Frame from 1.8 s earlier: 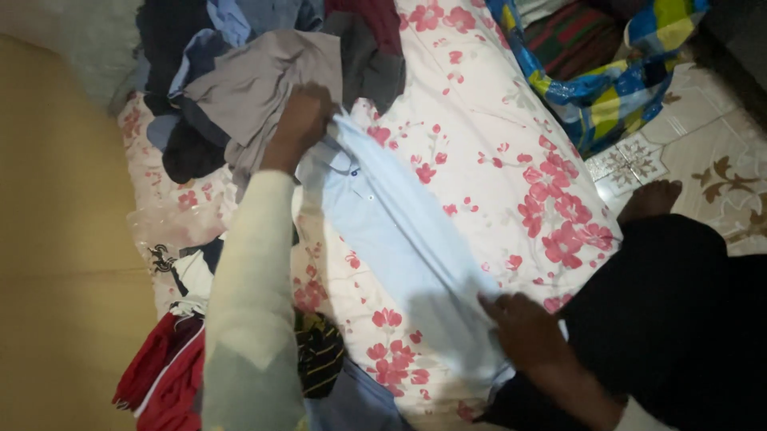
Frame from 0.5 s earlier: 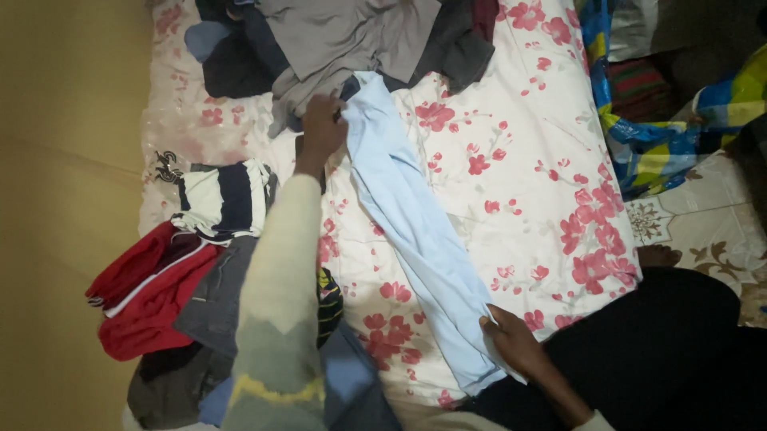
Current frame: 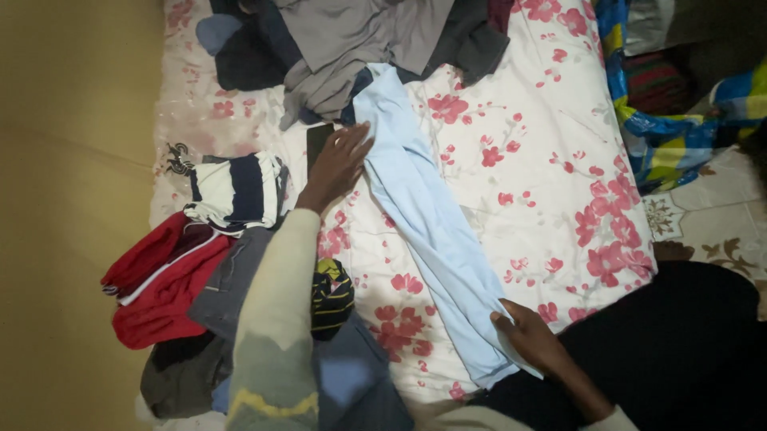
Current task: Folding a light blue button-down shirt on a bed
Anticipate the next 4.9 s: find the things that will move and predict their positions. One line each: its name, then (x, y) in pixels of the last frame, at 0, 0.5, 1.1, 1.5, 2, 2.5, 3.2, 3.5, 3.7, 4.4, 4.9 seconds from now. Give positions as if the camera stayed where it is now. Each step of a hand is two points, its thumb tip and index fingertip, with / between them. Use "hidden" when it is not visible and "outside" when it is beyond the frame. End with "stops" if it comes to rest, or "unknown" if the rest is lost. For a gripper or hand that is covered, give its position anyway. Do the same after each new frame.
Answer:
light blue button-down shirt: (434, 227) (426, 225) (439, 224) (439, 228) (430, 219) (434, 222) (437, 224) (434, 229) (438, 228) (451, 238) (459, 217)
left hand: (361, 159)/(374, 136) (353, 162)/(373, 151) (391, 138)/(382, 136) (402, 124)/(379, 127) (422, 101)/(403, 92) (437, 85)/(426, 85) (410, 159)/(429, 151) (406, 153)/(420, 147) (407, 142)/(412, 144) (414, 102)/(418, 100) (450, 84)/(464, 68)
right hand: (493, 313)/(491, 318) (486, 336)/(483, 335) (505, 321)/(495, 325) (511, 317)/(512, 307) (510, 322)/(510, 311) (509, 326)/(509, 319) (463, 337)/(480, 293) (477, 320)/(492, 290) (469, 328)/(494, 286) (537, 307)/(532, 297) (522, 299)/(525, 283)

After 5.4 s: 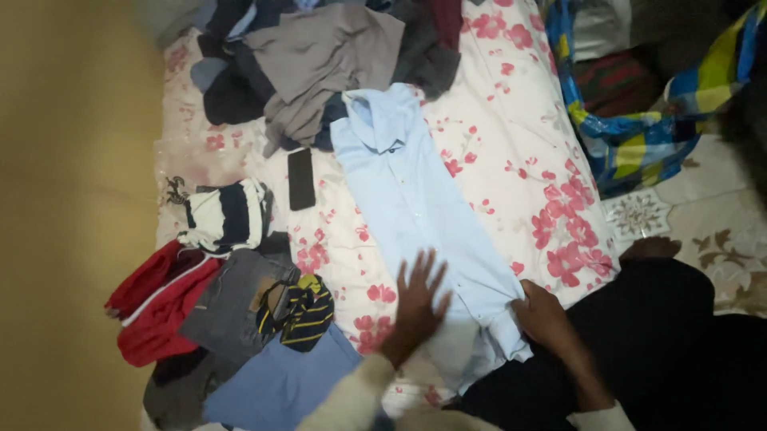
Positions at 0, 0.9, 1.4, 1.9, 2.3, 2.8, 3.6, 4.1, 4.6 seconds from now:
light blue button-down shirt: (425, 233) (432, 228) (446, 216) (444, 217) (439, 231) (472, 265) (488, 284) (451, 250) (450, 238)
left hand: (451, 290)/(449, 262) (432, 299)/(412, 287) (450, 296)/(423, 276) (437, 311)/(430, 321) (467, 339)/(459, 344) outside outside (406, 245)/(416, 254) (399, 189)/(405, 193)
right hand: (513, 300)/(512, 295) (504, 308)/(516, 308) (515, 311)/(526, 288) (542, 277)/(537, 292) (504, 334)/(520, 331) (565, 428)/(570, 416) outside (465, 172)/(478, 177) (420, 160)/(427, 155)

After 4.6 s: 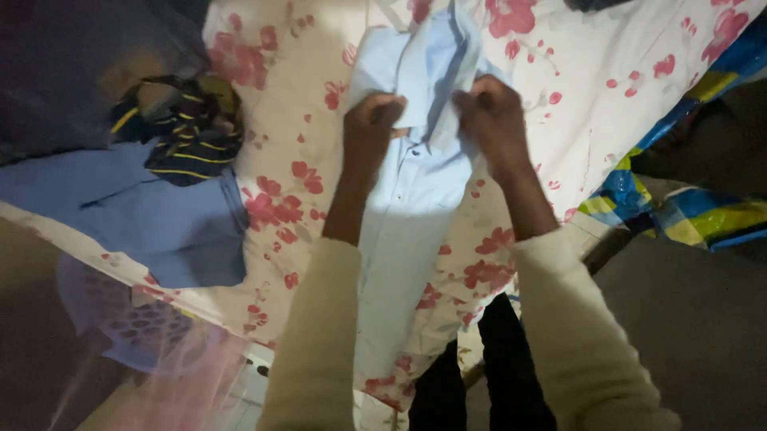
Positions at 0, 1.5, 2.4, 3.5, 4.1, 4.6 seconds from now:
light blue button-down shirt: (405, 204) (418, 179) (414, 177) (407, 182) (397, 188) (395, 208)
left hand: (400, 104)/(402, 105) (431, 33)/(425, 18) (399, 85)/(383, 49) (363, 64)/(347, 47) (422, 93)/(408, 52) (305, 195)/(313, 193)
right hand: (455, 95)/(468, 107) (504, 43)/(503, 47) (495, 104)/(508, 63) (494, 111)/(503, 97) (440, 127)/(461, 81) (498, 193)/(501, 195)

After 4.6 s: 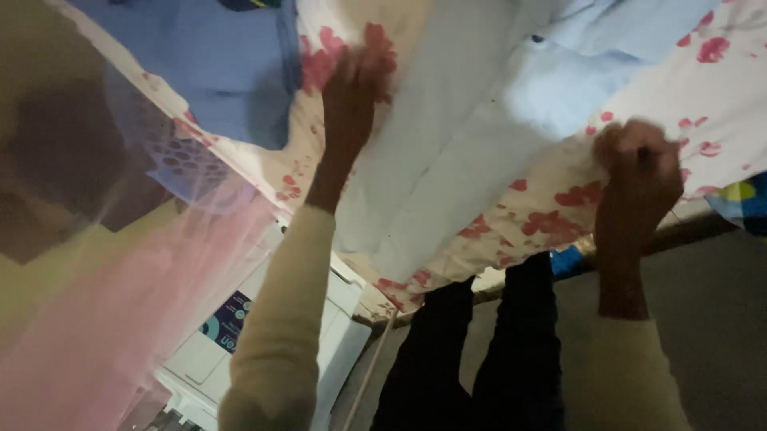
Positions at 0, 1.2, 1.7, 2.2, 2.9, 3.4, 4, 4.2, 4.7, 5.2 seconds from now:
light blue button-down shirt: (479, 108) (484, 127) (482, 125) (482, 129) (478, 140) (474, 135) (466, 147) (470, 133) (494, 109) (499, 121)
left hand: (374, 56)/(384, 57) (372, 241)/(364, 244) (360, 243)/(366, 242) (383, 257)/(383, 252) (379, 258)/(371, 255) (374, 265)/(369, 259) (386, 211)/(365, 182) (386, 197)/(367, 167) (392, 139)/(383, 133) (455, 79)/(445, 80)
right hand: (623, 129)/(625, 133) (437, 238)/(448, 227) (433, 231)/(444, 218) (435, 233)/(447, 222) (431, 239)/(440, 235) (438, 239)/(447, 237) (456, 241)/(465, 238) (466, 233)/(467, 223) (503, 211)/(510, 189) (564, 151)/(567, 139)

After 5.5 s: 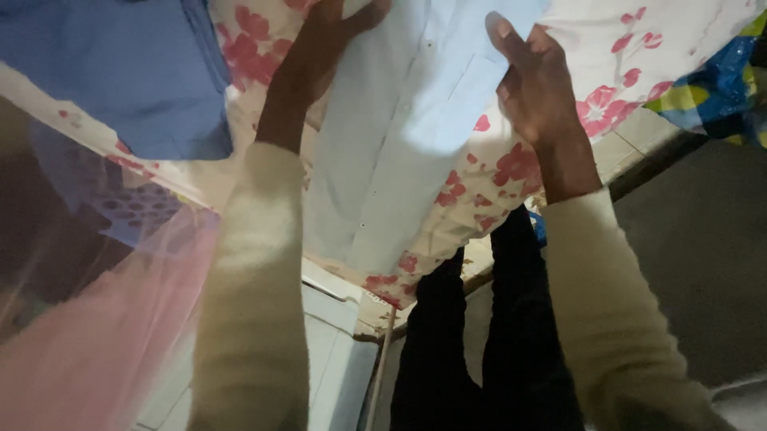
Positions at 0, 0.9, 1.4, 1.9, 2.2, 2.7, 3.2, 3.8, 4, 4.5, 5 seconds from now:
light blue button-down shirt: (419, 72) (416, 85) (423, 70) (425, 72) (425, 72) (423, 85) (424, 91) (420, 85) (427, 86) (430, 73) (422, 76)
left hand: (384, 7)/outside (375, 160)/(360, 130) (381, 149)/(347, 91) (330, 169)/(245, 13) (349, 204)/(322, 165) (347, 157)/(346, 137) (338, 160)/(335, 156) (328, 69)/(312, 54) (353, 50)/(338, 15) (343, 21)/(338, 18) (363, 21)/(358, 18)
right hand: (497, 24)/(527, 55) (447, 166)/(450, 144) (495, 110)/(508, 112) (604, 71)/(630, 80) (445, 189)/(444, 178) (446, 186)/(457, 186) (440, 173)/(455, 174) (516, 49)/(515, 79) (522, 96)/(516, 33) (500, 16)/outside outside

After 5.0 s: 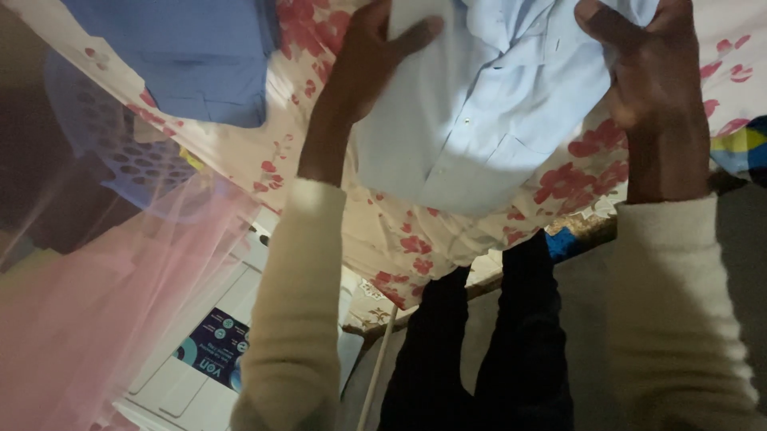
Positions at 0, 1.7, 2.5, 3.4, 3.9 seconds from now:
light blue button-down shirt: (485, 90) (463, 84) (471, 97) (471, 114) (473, 107)
left hand: (438, 25)/(429, 19) (368, 10)/(365, 2) (384, 204)/(379, 195) (388, 199)/(390, 188) (383, 222)/(382, 199)

